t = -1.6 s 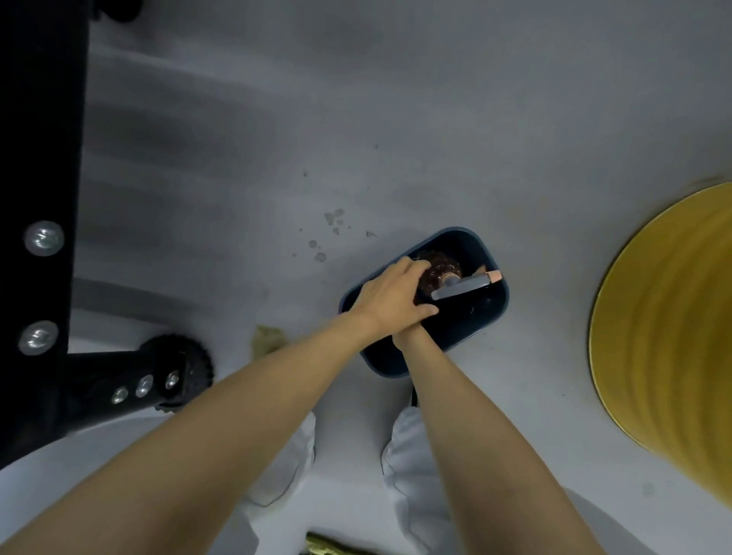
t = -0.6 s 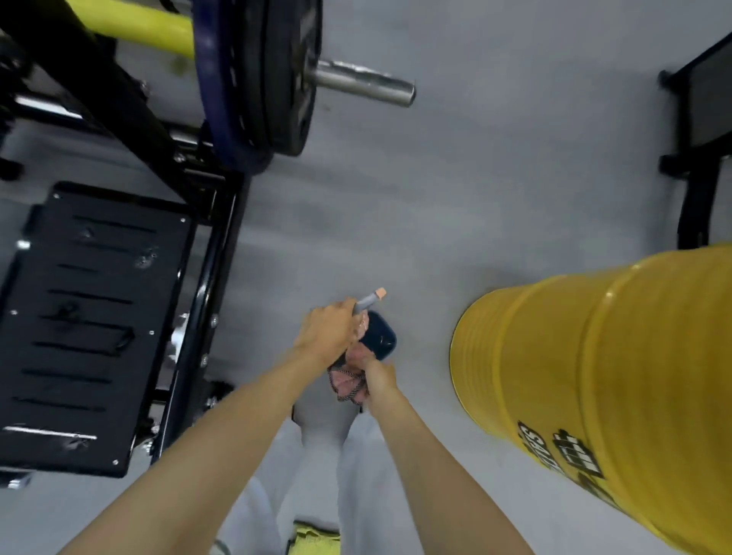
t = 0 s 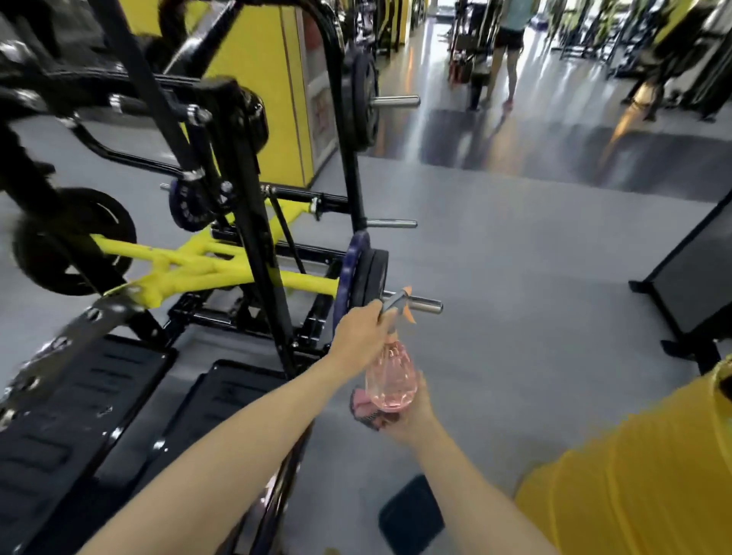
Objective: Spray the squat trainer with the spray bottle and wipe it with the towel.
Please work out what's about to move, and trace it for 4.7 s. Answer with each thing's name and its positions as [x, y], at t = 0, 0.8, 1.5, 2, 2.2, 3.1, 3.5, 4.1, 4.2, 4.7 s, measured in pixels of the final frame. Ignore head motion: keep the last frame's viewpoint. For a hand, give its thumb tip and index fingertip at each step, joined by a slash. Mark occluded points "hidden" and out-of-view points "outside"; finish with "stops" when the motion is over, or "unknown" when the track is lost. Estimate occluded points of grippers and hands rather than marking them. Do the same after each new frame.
pink spray bottle with grey trigger head: [391, 364] [202, 460] outside outside outside [32, 136] [14, 57] [3, 52] outside outside
pink towel with dark mesh side: [369, 409] [187, 528] outside [136, 436] [145, 379] [126, 160] [106, 104] [120, 112] [126, 127] [107, 121]
left hand: [392, 308]/[379, 327] [227, 404]/[219, 387] outside [7, 405]/outside [19, 363]/[2, 356] [61, 112]/[76, 98] [55, 43]/[52, 17] [26, 24]/[71, 10] outside outside
right hand: [411, 362]/[370, 382] [206, 416]/[165, 454] outside [112, 422]/[150, 419] [142, 367]/[164, 373] [139, 121]/[180, 120] [112, 63]/[147, 63] [118, 71]/[146, 80] [117, 81]/[154, 102] [122, 96]/[115, 98]

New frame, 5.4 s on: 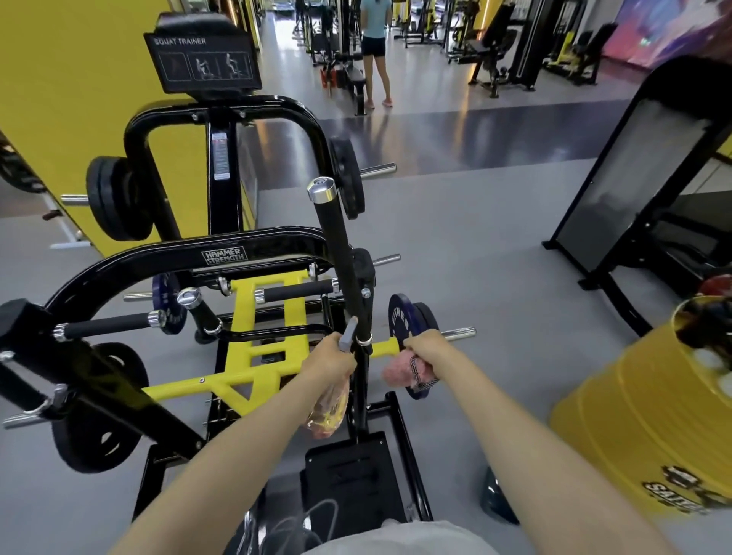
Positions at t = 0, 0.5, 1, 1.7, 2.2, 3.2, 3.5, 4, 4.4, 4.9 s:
pink spray bottle with grey trigger head: [331, 400] [294, 343] [272, 291] [290, 256] [339, 235] [367, 240] [365, 239] [363, 247] stops
pink towel with dark mesh side: [407, 371] [386, 338] [341, 296] [367, 281] [393, 280] [395, 279] [397, 282] [394, 290] [379, 302] [357, 310]
left hand: [351, 363]/[352, 351] [313, 313]/[319, 293] [303, 260]/[306, 238] [301, 221]/[295, 214] [342, 207]/[340, 208] [388, 220]/[377, 203] [371, 216]/[349, 195] [327, 273]/[322, 276] [360, 285]/[361, 319] [367, 290]/[372, 291]
right hand: [405, 344]/[407, 351] [386, 313]/[388, 310] [340, 267]/[342, 250] [360, 256]/[355, 260] [386, 263]/[392, 270] [392, 261]/[394, 268] [388, 267]/[397, 273] [395, 284]/[393, 279] [393, 305]/[377, 292] [366, 276]/[355, 291]

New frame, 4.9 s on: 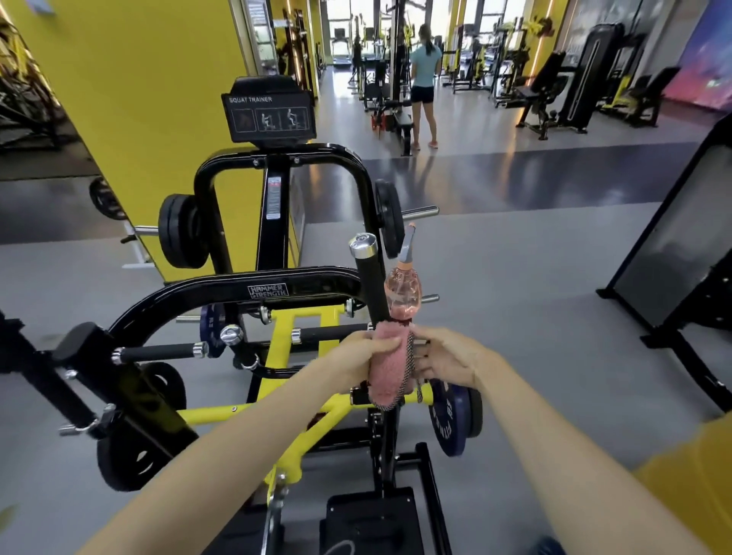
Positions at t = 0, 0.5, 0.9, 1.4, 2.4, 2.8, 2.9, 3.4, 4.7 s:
pink towel with dark mesh side: [390, 364] [329, 243] [382, 234] [325, 283] [368, 349] [379, 385] [381, 389] [335, 413] [348, 294]
left hand: [401, 344]/[406, 345] [331, 214]/[343, 214] [380, 236]/[387, 245] [311, 251]/[326, 263] [362, 333]/[371, 322] [371, 367]/[382, 364] [374, 374]/[385, 370] [371, 387]/[374, 398] [353, 266]/[357, 265]
right hand: [401, 330]/[389, 343] [361, 260]/[361, 253] [358, 266]/[368, 253] [361, 268]/[367, 252] [361, 285]/[363, 254] [364, 283]/[366, 256] [364, 283]/[366, 257] [364, 283]/[362, 261] [360, 267]/[356, 265]

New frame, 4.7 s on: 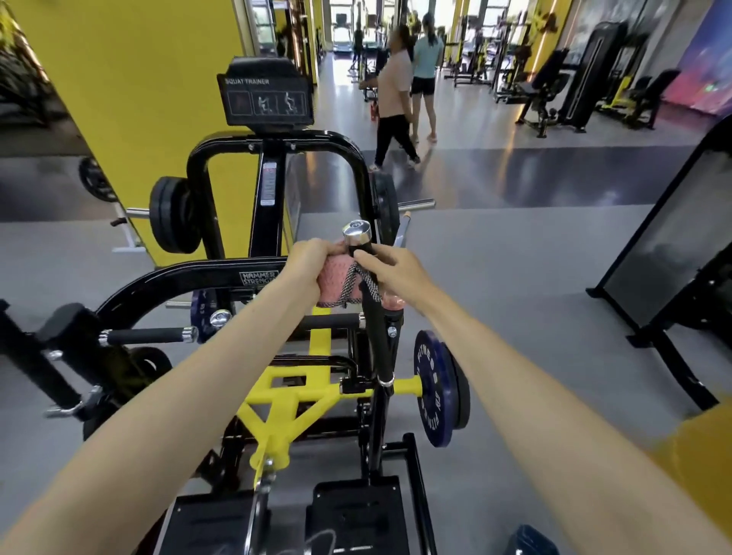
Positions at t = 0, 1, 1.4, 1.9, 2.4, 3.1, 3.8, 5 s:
pink towel with dark mesh side: [341, 280] [349, 246] [348, 284] [368, 340] [364, 381] [367, 335] [335, 235] [375, 238]
left hand: [347, 252]/[351, 252] [358, 268]/[372, 247] [360, 303]/[382, 283] [372, 363]/[393, 351] [371, 405]/[387, 395] [364, 358]/[385, 350] [355, 259]/[377, 235] [353, 221]/[368, 225]
right hand: [354, 254]/[350, 252] [379, 212]/[355, 254] [353, 241]/[354, 245] [351, 244]/[353, 243] [353, 243]/[356, 242] [351, 243]/[354, 242] [418, 232]/[405, 251] [375, 266]/[372, 231]

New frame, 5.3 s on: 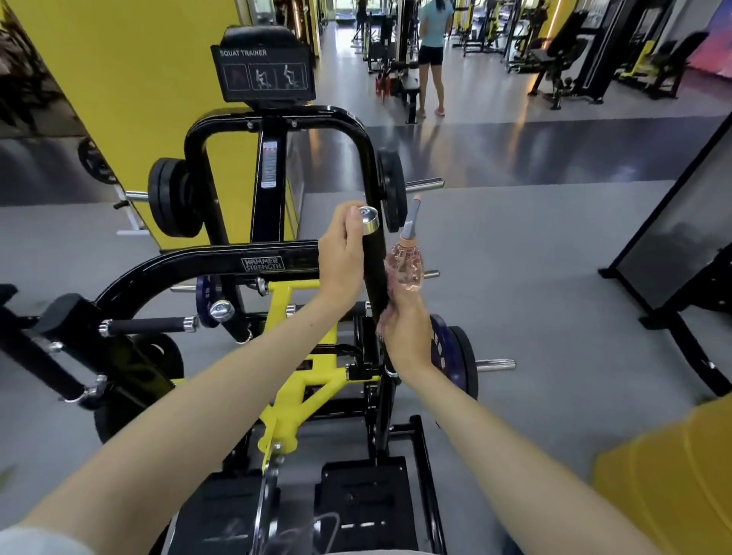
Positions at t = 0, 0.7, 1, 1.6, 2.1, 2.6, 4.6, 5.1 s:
pink towel with dark mesh side: [387, 315] [406, 376] [405, 381] [398, 330] [390, 222] [332, 200] hidden hidden
left hand: [353, 211]/[371, 214] [352, 208]/[370, 211] [349, 211]/[371, 209] [353, 209]/[369, 210] [359, 206]/[364, 201] [329, 158]/[332, 156] unknown
right hand: [390, 305]/[385, 291] [402, 357]/[391, 357] [408, 359]/[404, 367] [391, 291]/[391, 302] [393, 204]/[380, 192] [358, 178]/[350, 160] [345, 218]/[352, 203] [341, 215]/[347, 202]

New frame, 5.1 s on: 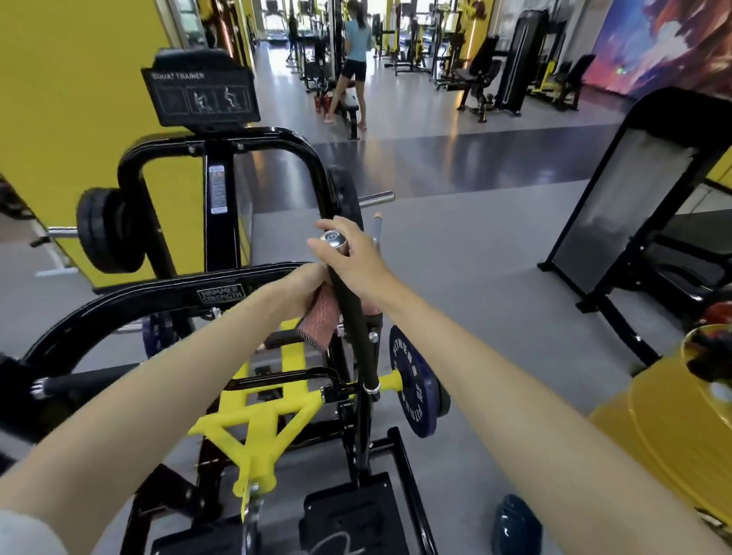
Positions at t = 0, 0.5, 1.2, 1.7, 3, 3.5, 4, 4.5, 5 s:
pink towel with dark mesh side: hidden [300, 269] [321, 218] [320, 233] [375, 405] [363, 400] [380, 389] [370, 396] [371, 413]
right hand: [309, 239]/[313, 225] [310, 254]/[351, 207] [337, 294]/[334, 281] [337, 293]/[331, 276] [388, 395]/[374, 382] [392, 396]/[378, 383] [389, 401]/[378, 388] [391, 417]/[376, 407] [385, 418]/[376, 410]

